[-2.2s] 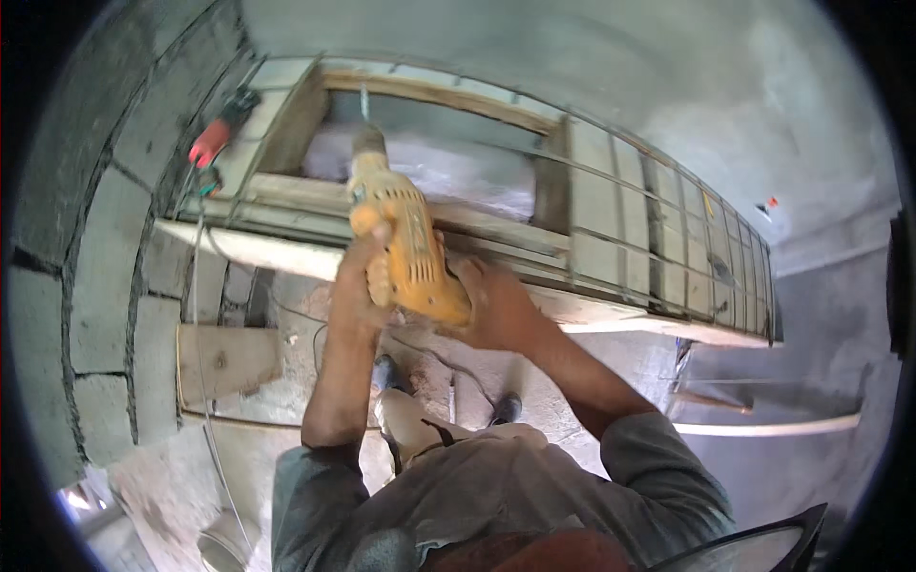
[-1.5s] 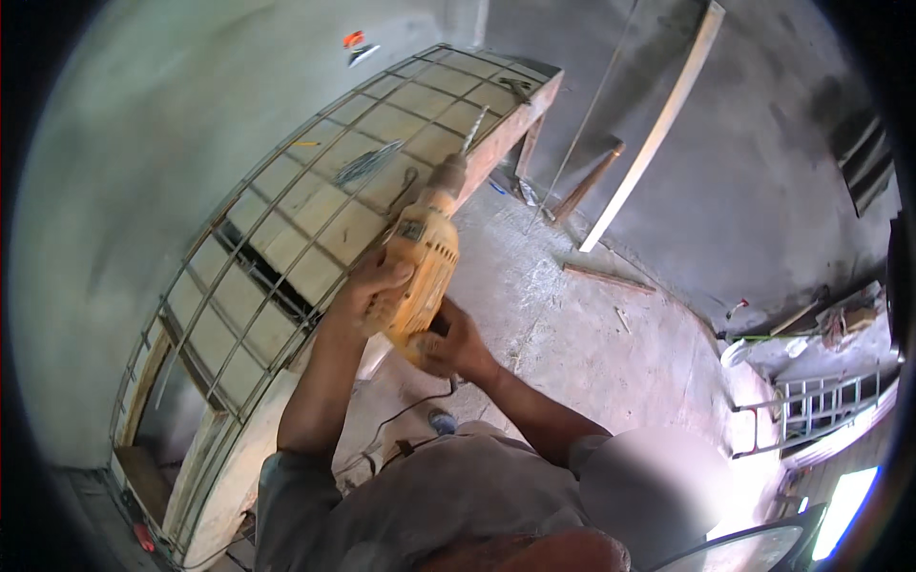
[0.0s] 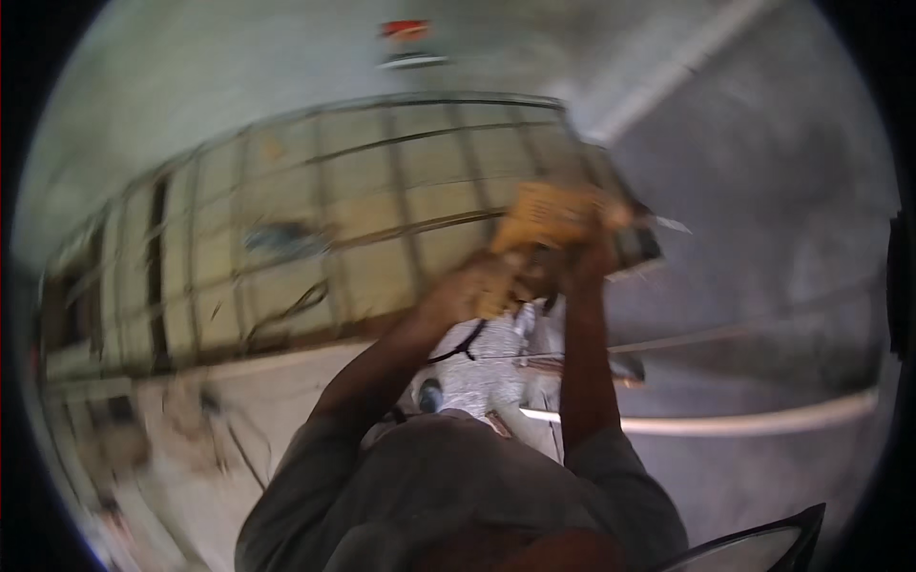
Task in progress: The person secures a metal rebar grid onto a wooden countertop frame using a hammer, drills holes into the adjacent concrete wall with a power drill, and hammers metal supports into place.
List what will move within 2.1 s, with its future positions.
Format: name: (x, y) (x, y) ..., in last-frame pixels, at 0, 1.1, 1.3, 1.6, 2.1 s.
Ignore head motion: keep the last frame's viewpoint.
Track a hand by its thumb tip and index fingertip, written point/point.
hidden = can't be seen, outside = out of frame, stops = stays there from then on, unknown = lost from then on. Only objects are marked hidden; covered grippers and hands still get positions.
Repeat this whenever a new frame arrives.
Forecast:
yellow power drill: (541, 222) (572, 159) (572, 160) (571, 159) (583, 155)
left hand: (504, 259)/(521, 260) (578, 162)/(577, 167) (573, 161)/(573, 167) (577, 161)/(577, 167) (580, 167)/(583, 170)
right hand: (589, 213)/(576, 200) (581, 147)/(567, 151) (581, 146)/(567, 149) (585, 147)/(571, 149) (683, 171)/(685, 161)

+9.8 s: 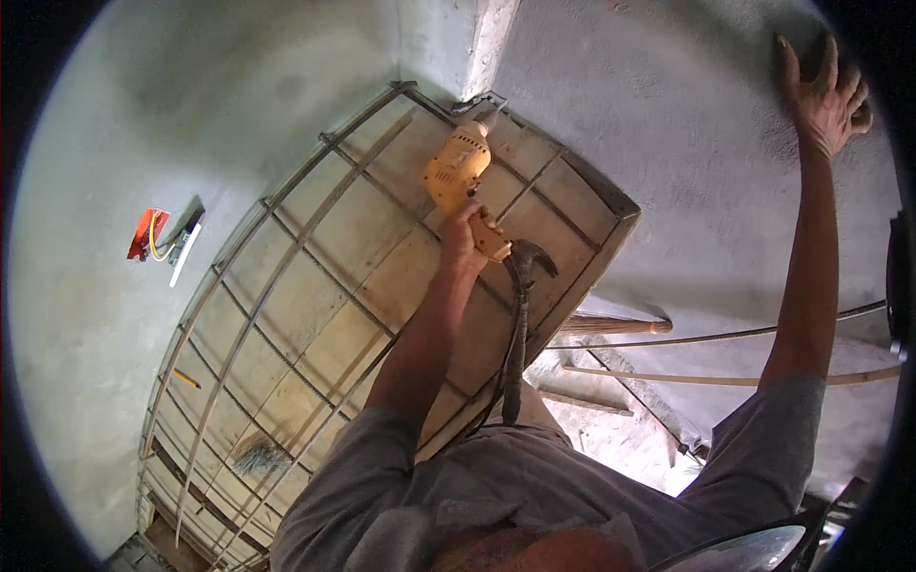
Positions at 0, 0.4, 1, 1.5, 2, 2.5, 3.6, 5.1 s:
yellow power drill: (458, 167) (455, 154) (459, 216) (371, 444) (319, 560) outside outside outside
claw hammer: (518, 326) (518, 326) (518, 326) (518, 326) (517, 289) (529, 313) outside outside
left hand: (480, 197)/(479, 196) (445, 166)/(449, 165) (425, 226)/(437, 208) (406, 351)/(418, 330) (388, 441)/(399, 424) outside outside outside

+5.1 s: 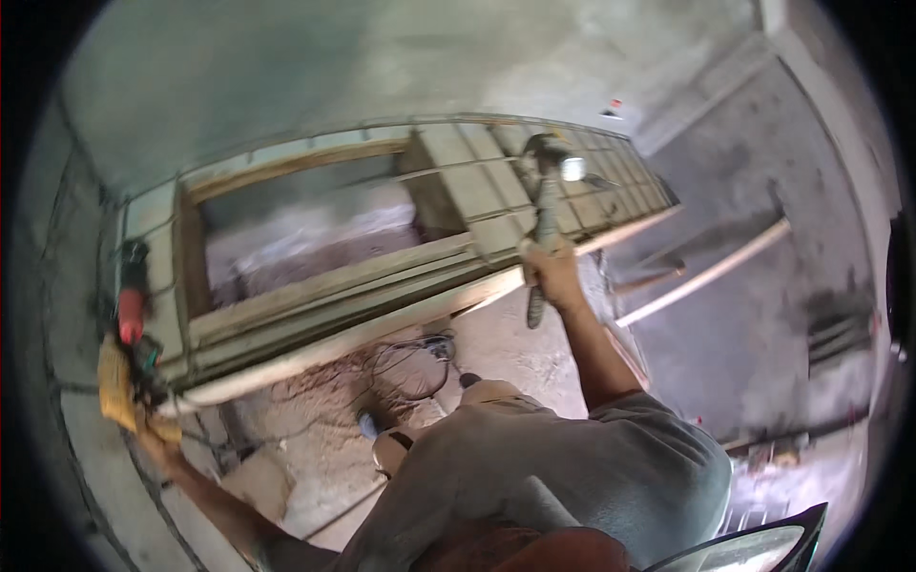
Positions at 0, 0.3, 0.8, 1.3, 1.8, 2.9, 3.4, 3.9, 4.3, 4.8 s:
yellow power drill: (119, 386) (122, 378) (126, 377) (222, 339) stops
claw hammer: (545, 222) (548, 247) (600, 258) (663, 275) (691, 337) (684, 250) (682, 243) stops
long steel rebar rod: (436, 160) (436, 160) (436, 160) (436, 160) (575, 176) (542, 163) (558, 167) (557, 165) stops
left hand: (143, 401)/(144, 390) (140, 386)/(146, 380) (149, 407)/(144, 419) (500, 240)/(482, 232) (615, 189)/(604, 181) (587, 158)/(572, 160) (600, 161)/(589, 162) (597, 160)/(586, 160) (596, 157)/(582, 159) (590, 160)/(578, 161)
right hand: (524, 244)/(531, 255) (522, 272)/(530, 277) (565, 283)/(568, 288) (633, 291)/(635, 298) (670, 348)/(669, 356) (666, 264)/(669, 268) (666, 257)/(669, 263) stops

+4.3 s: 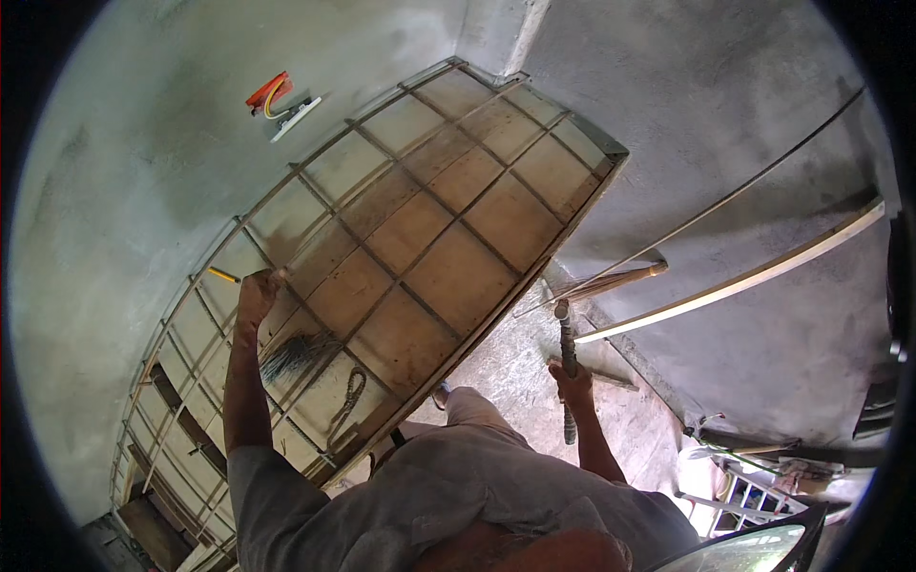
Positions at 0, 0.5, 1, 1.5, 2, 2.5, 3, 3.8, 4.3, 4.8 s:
claw hammer: (568, 360) (564, 356) (562, 354) (549, 329) (492, 247) (173, 375) (111, 469) (103, 485) (98, 500) (101, 509)
long steel rebar rod: (273, 279) (277, 280) (278, 276) (260, 298) (260, 298) (240, 307) (222, 322) (220, 315) (222, 311) (235, 299)
left hand: (284, 267)/(274, 279) (287, 269)/(278, 278) (287, 267)/(276, 284) (299, 267)/(295, 264) (169, 421)/(172, 421) (158, 462)/(158, 454) (151, 460)/(152, 450) (149, 462)/(150, 442) (151, 455)/(151, 441) (156, 441)/(157, 430)
right hand: (552, 364)/(561, 373) (548, 360)/(558, 368) (546, 358)/(557, 367) (538, 329)/(544, 331) (481, 249)/(472, 260) (188, 391)/(182, 371) (115, 474)/(101, 462) (112, 489)/(113, 483) (107, 502)/(104, 496) (103, 510)/(99, 506)

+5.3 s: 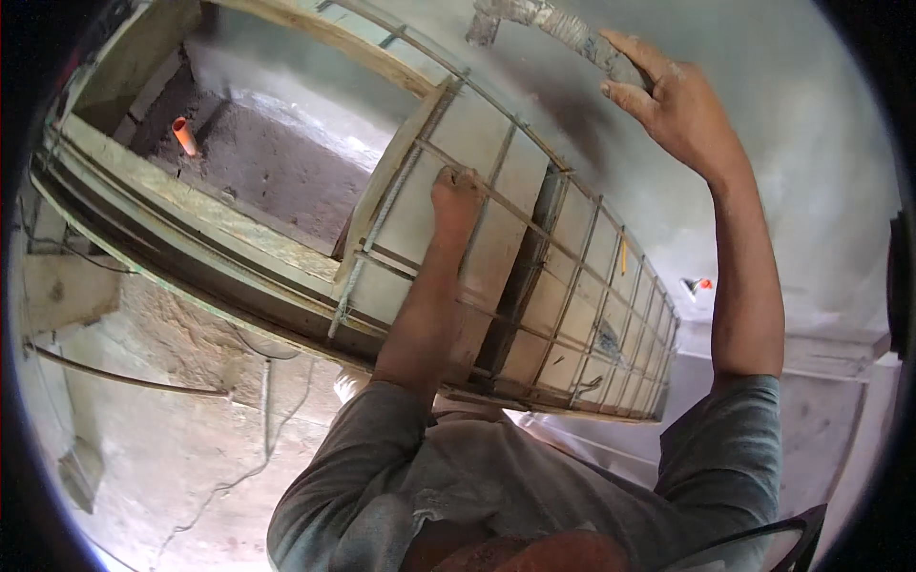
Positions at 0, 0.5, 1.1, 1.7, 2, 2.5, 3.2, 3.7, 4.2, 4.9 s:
claw hammer: (601, 54) (582, 116) (542, 71) (501, 33) (625, 25) (690, 321) (626, 415) (589, 400) (594, 391) (606, 392)
long steel rebar rod: (587, 266) (572, 250) (593, 243) (593, 245) (575, 249) (551, 247) (545, 244) stops
left hand: (468, 170)/(469, 173) (488, 161)/(490, 162) (496, 162)/(504, 164) (498, 160)/(505, 161) (472, 167)/(477, 172) (455, 162)/(460, 170) (412, 156)/(406, 155) (418, 245)/(405, 227) (387, 283)/(354, 273) (414, 243)/(406, 242)
right hand: (612, 80)/(609, 33) (594, 135)/(580, 93) outside (492, 29)/(481, 27) (637, 69)/(632, 38) (674, 325)/(683, 318) (618, 418)/(622, 416) (601, 390)/(596, 396) (611, 367)/(610, 363) (604, 371)/(611, 376)

